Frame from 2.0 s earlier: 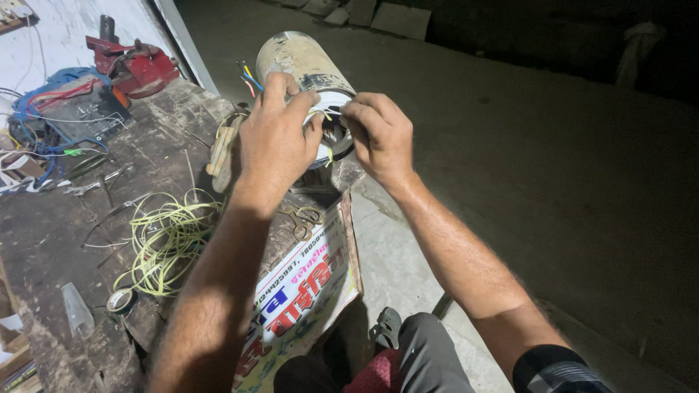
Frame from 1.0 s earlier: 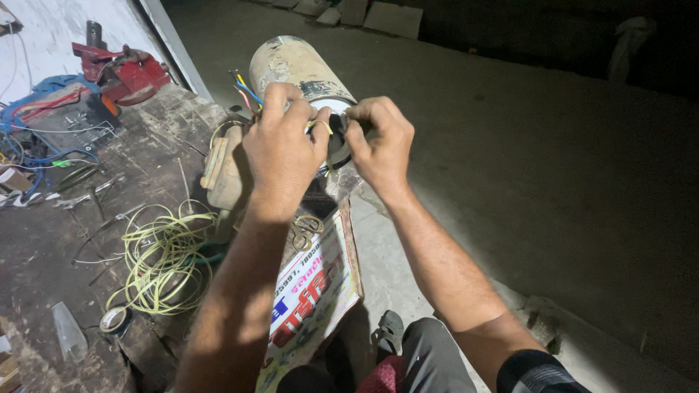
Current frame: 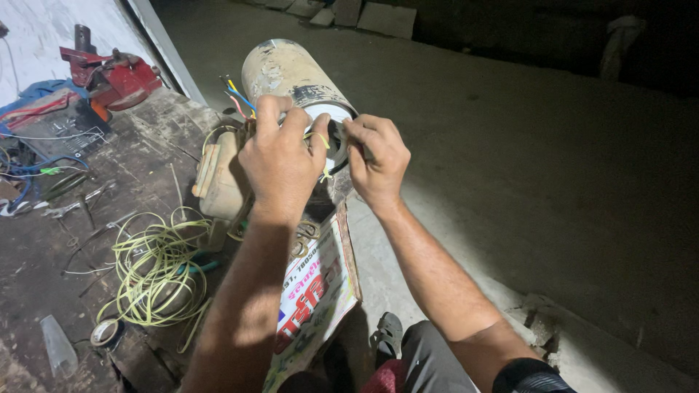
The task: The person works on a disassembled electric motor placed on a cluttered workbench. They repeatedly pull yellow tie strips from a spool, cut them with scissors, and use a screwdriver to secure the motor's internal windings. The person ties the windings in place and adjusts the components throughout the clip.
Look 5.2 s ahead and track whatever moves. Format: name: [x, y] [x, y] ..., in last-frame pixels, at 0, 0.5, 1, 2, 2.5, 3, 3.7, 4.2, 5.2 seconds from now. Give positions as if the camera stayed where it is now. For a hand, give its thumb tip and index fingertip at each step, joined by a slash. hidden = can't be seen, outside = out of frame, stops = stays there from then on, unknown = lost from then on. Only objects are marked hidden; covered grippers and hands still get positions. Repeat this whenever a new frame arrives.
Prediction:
cylindrical motor stator with white windings: [297, 87] [294, 82] [294, 95] [291, 91] [295, 115] stops
long yellow tie strip: hidden hidden hidden hidden [226, 165] [255, 220] [278, 180] [251, 171] [149, 265]
short yellow tie strip: [324, 141] [333, 145] [324, 149] [345, 134] stops
left hand: [327, 120]/[307, 125] [339, 120]/[316, 124] [309, 143]/[325, 120] [309, 134]/[316, 117] [250, 144]/[242, 123] [271, 209]/[265, 193] [278, 174]/[296, 126] [283, 151]/[287, 113] [162, 235]/[164, 231]
right hand: [351, 139]/[348, 124] [346, 142]/[345, 126] [339, 130]/[348, 129] [357, 132]/[352, 116] [391, 163]/[390, 158] [315, 187]/[318, 162] [298, 187]/[300, 166] [301, 176]/[304, 166] [316, 200]/[319, 177]

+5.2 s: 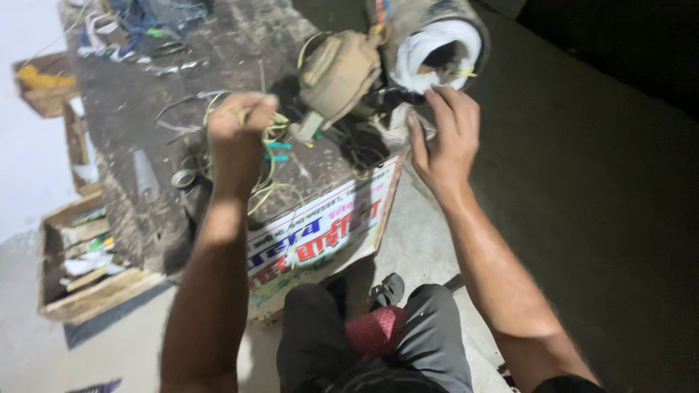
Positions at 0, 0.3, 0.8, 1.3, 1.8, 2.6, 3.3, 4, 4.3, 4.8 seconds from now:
cylindrical motor stator with white windings: [435, 39] [435, 39] [435, 39] [435, 39] [435, 39] [435, 39] [435, 39] [429, 27] stops
green-handled screwdriver: hidden hidden hidden hidden [395, 172] [414, 154] [420, 157] [491, 34] [494, 27] [499, 13]
long yellow tie strip: [268, 118] [265, 187] [251, 197] stops
left hand: [268, 106]/[267, 105] [256, 180]/[253, 176] [223, 160]/[219, 159] [270, 188]/[275, 176] [349, 257]/[343, 228] [379, 110]/[371, 90] [398, 83]/[379, 90] [425, 48]/outside [360, 64]/[327, 13] [348, 59]/[328, 29]
right hand: [412, 122]/[426, 99] [358, 182]/[360, 178] [337, 165]/[336, 158] [326, 140]/[324, 131] [393, 177]/[401, 170] [413, 159]/[420, 139] [413, 157]/[419, 149] [436, 68]/[479, 27] [446, 69]/[475, 33] [451, 62]/[483, 20]

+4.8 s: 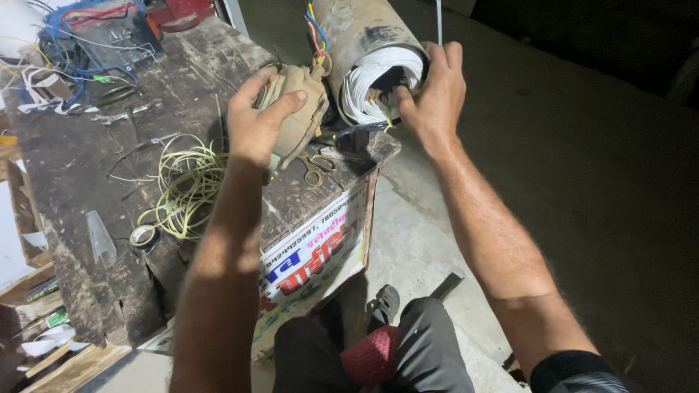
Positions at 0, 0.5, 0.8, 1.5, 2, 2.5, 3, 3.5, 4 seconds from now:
green-handled screwdriver: [440, 38] [417, 19] [399, 15] [362, 15] [465, 114] [434, 104] [415, 163] [432, 173] [425, 174]
left hand: [299, 99]/[277, 70] [302, 98]/[275, 74] [304, 93]/[272, 73] [306, 86]/[263, 70] [378, 161]/[382, 118] [371, 126]/[386, 102] [370, 150]/[390, 105] [388, 136]/[377, 114] [378, 126]/[387, 112]
right hand: [403, 87]/[426, 46] [404, 83]/[410, 30] [404, 80]/[398, 32] [391, 66]/[385, 36] [420, 131]/[435, 126] [398, 121]/[416, 124] [418, 180]/[421, 162] [437, 185]/[435, 169] [423, 182]/[428, 169]

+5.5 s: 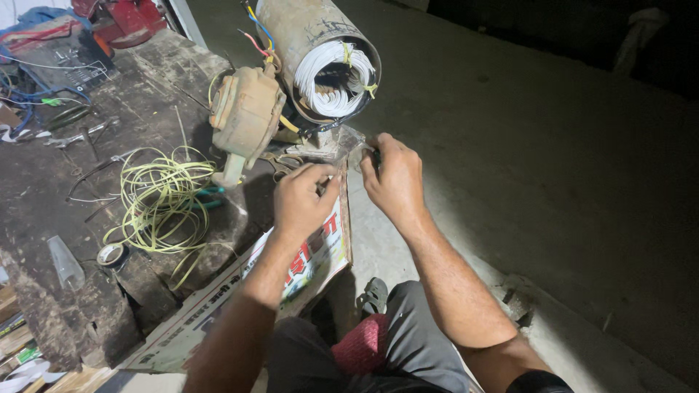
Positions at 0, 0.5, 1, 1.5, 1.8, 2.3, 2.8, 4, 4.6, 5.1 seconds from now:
green-handled screwdriver: [366, 153] [363, 144] [352, 151] [348, 149] [348, 148] [347, 150] [345, 150] [341, 135] [352, 153] [352, 130]
left hand: [334, 179]/[333, 170] [356, 175]/[341, 138] [355, 162]/[360, 138] [345, 135]/[351, 133] [345, 134]/[351, 134] [341, 136]/[348, 131] [341, 136]/[348, 132] [331, 160]/[338, 155] [326, 200]/[333, 192] [333, 215]/[337, 208]
right hand: [367, 155]/[372, 148] [364, 148]/[372, 142] [355, 153]/[358, 142] [345, 156]/[348, 141] [353, 151]/[342, 147] [344, 154]/[336, 148] [342, 155]/[343, 144] [339, 157]/[346, 139] [353, 139]/[339, 139] [358, 129]/[378, 107]

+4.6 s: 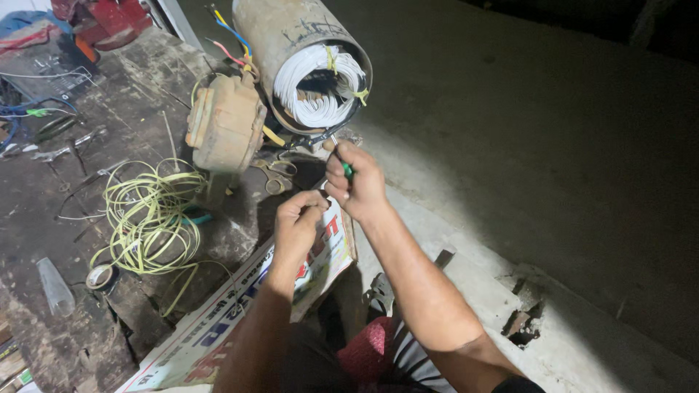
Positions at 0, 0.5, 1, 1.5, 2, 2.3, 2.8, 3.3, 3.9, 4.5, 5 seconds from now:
green-handled screwdriver: [343, 162] [338, 142] [342, 160] stops
long yellow tie strip: [186, 282] [186, 282] [186, 282] [186, 282] [121, 324] [195, 294] [331, 236] [418, 188] [372, 226] [388, 202] [378, 204]
left hand: [320, 210]/[326, 201] [326, 228]/[331, 220] [311, 282]/[315, 274] [212, 284]/[207, 282] [105, 305]/[93, 287] [184, 301]/[184, 289] [199, 261]/[199, 247] [213, 266]/[217, 253] [362, 224]/[362, 205] [370, 202]/[371, 197] [367, 186]/[372, 177]
right hand: [343, 147]/[329, 147] [345, 140]/[366, 116] [325, 146]/[312, 103] [354, 221]/[351, 220] [207, 329]/[206, 323] [223, 310]/[223, 314] [401, 231]/[399, 226] [426, 217]/[418, 205] [401, 220]/[398, 220] [418, 207]/[403, 212] [412, 213]/[409, 221]

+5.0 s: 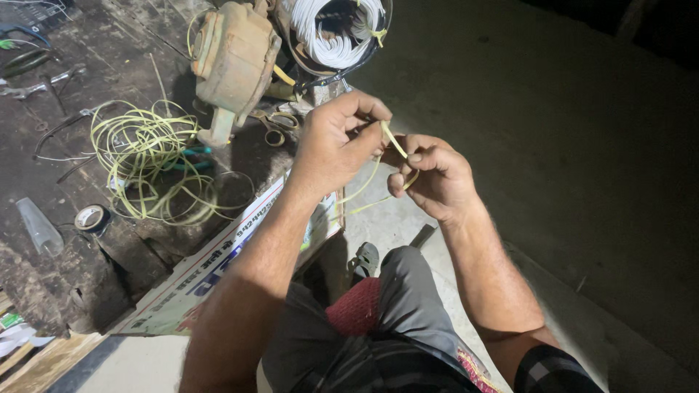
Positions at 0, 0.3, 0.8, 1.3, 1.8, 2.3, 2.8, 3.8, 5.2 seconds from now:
long yellow tie strip: [393, 140] [394, 137] [387, 178] [379, 155] [381, 160] [380, 170] [383, 180] [373, 180] [381, 83]
left hand: [380, 125]/[385, 117] [381, 120]/[385, 114] [376, 158]/[381, 150] [377, 165]/[390, 145] [374, 167]/[379, 152] [373, 168]/[375, 163] [379, 175]/[382, 167] [370, 173]/[368, 167] [356, 131]/[354, 115]
right hand: [419, 159]/[415, 168] [412, 169]/[414, 177] [411, 206]/[394, 173] [388, 169]/[376, 159] [393, 174]/[381, 171] [386, 183]/[381, 176] [392, 185]/[384, 177] [378, 185]/[373, 178] [385, 92]/[389, 92]

